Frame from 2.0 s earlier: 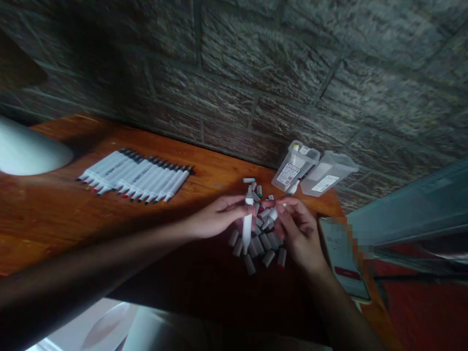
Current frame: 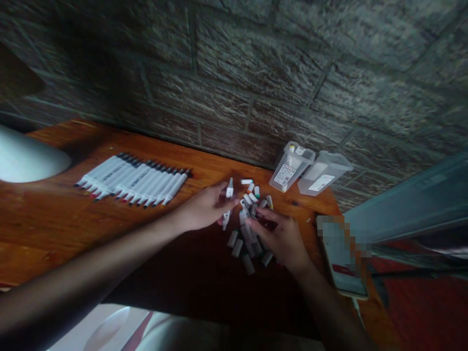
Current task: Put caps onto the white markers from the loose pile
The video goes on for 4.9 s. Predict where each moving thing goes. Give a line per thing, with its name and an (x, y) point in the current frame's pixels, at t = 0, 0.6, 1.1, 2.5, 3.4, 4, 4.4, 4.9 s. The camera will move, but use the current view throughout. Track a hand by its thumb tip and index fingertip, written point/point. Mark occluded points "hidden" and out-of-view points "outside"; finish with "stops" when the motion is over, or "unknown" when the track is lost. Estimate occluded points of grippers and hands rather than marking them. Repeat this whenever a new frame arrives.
white dual-tip marker: (228, 204) (206, 224) (206, 224) (206, 224) (206, 224) (206, 224) (206, 224) hidden
white dual-tip marker: (246, 230) (245, 223) (239, 215) (276, 229) (269, 236) (227, 209) (231, 218) (242, 201)
left hand: (243, 203)/(245, 194) (233, 196)/(230, 200) (210, 199)/(206, 197) (250, 209)/(248, 205) (250, 211)/(250, 212) (234, 206)/(223, 213) (234, 212)/(216, 221) (244, 236)/(246, 233)
right hand: (248, 223)/(249, 215) (267, 214)/(266, 209) (240, 218)/(239, 213) (285, 192)/(272, 205) (272, 197)/(260, 216) (264, 219)/(264, 226) (252, 237)/(261, 238) (253, 238)/(257, 240)

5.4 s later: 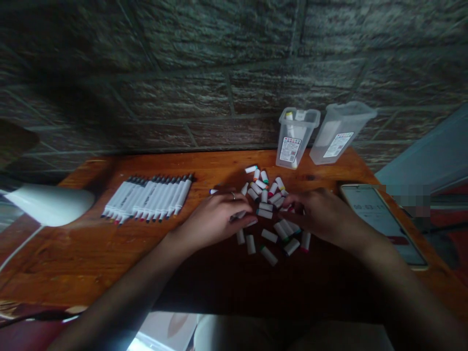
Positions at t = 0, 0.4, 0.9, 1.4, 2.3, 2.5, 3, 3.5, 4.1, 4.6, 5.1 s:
left hand: (255, 219)/(253, 218) (258, 221)/(257, 222) (257, 218)/(257, 221) (256, 210)/(256, 210) (256, 210)/(255, 207) (255, 209)/(255, 208) (255, 211)/(254, 210) (254, 209)/(254, 209) (256, 212)/(255, 213) stops
right hand: (283, 211)/(282, 212) (277, 215)/(278, 213) (278, 203)/(279, 206) (267, 207)/(261, 204) (285, 214)/(287, 215) (287, 215)/(286, 214) (288, 207)/(285, 201) (288, 222)/(291, 222) (283, 231)/(280, 225) (278, 223)/(272, 222) (267, 213)/(267, 197)

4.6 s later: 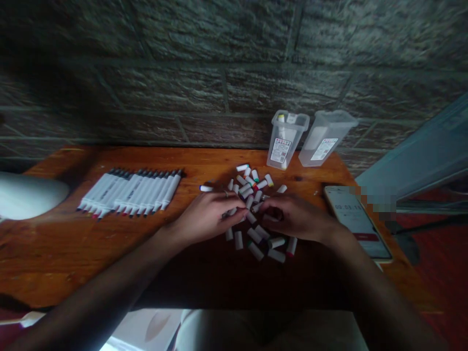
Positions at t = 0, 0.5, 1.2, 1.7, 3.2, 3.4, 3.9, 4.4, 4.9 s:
right hand: (266, 220)/(261, 219) (257, 210)/(257, 195) (269, 201)/(266, 197) (268, 197)/(265, 194) (283, 187)/(282, 185) (279, 188)/(281, 187) (274, 197)/(271, 190) (273, 200)/(266, 199) (272, 199)/(268, 206)

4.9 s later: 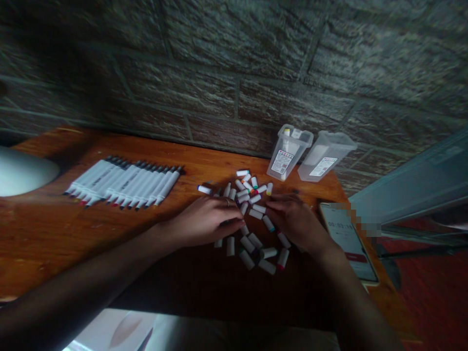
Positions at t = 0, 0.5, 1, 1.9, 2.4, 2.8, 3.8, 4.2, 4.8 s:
right hand: (268, 209)/(262, 216) (267, 210)/(261, 212) (267, 210)/(260, 208) stops

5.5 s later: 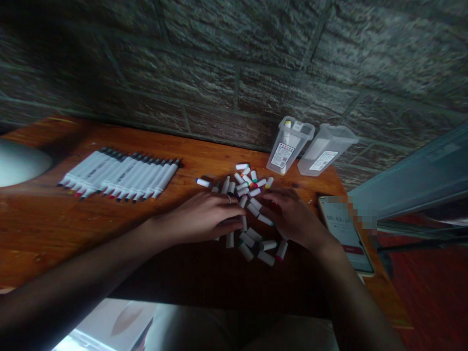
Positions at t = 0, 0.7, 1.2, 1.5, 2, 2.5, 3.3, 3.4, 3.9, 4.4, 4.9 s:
left hand: (240, 224)/(245, 218) (242, 224)/(245, 221) (242, 221)/(246, 216) (242, 219)/(245, 216) (244, 201)/(245, 203) (238, 187)/(235, 193) (242, 191)/(240, 189) (239, 185)/(236, 186) (236, 178)/(232, 178) (224, 165)/(224, 181) (210, 173)/(231, 150)
right hand: (262, 207)/(257, 200) (270, 203)/(260, 198) (269, 202)/(260, 198) (270, 202)/(261, 198) (274, 190)/(269, 194) (269, 190)/(264, 191) (268, 191)/(263, 194) (266, 193)/(262, 196) (266, 193)/(262, 195) (266, 193)/(261, 196) (299, 177)/(291, 163)

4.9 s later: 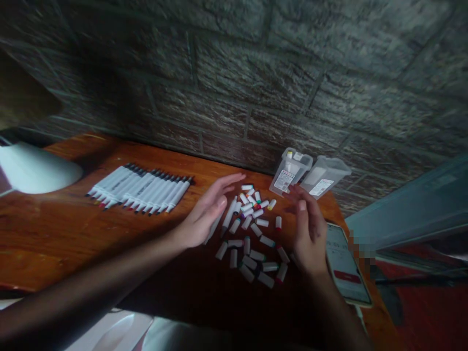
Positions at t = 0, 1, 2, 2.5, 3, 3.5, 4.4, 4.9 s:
white dual-tip marker: (180, 194) (180, 194) (180, 194) (182, 194) (235, 193) (240, 200) (238, 199) (239, 191)
white cap with green end: hidden hidden hidden hidden (270, 238) (266, 240) (270, 214) (275, 205)
left hand: (229, 196)/(245, 176) (241, 198)/(237, 207) (250, 208)/(251, 205) (186, 192)/(180, 196) (235, 194)/(231, 193) (238, 196)/(240, 192) (238, 194)/(235, 193) (240, 195)/(240, 190)
right hand: (302, 203)/(295, 189) (281, 204)/(278, 202) (260, 223)/(257, 210) (263, 216)/(258, 218) (276, 211)/(273, 212) (266, 241)/(270, 243) (273, 217)/(268, 208) (273, 213)/(273, 203)

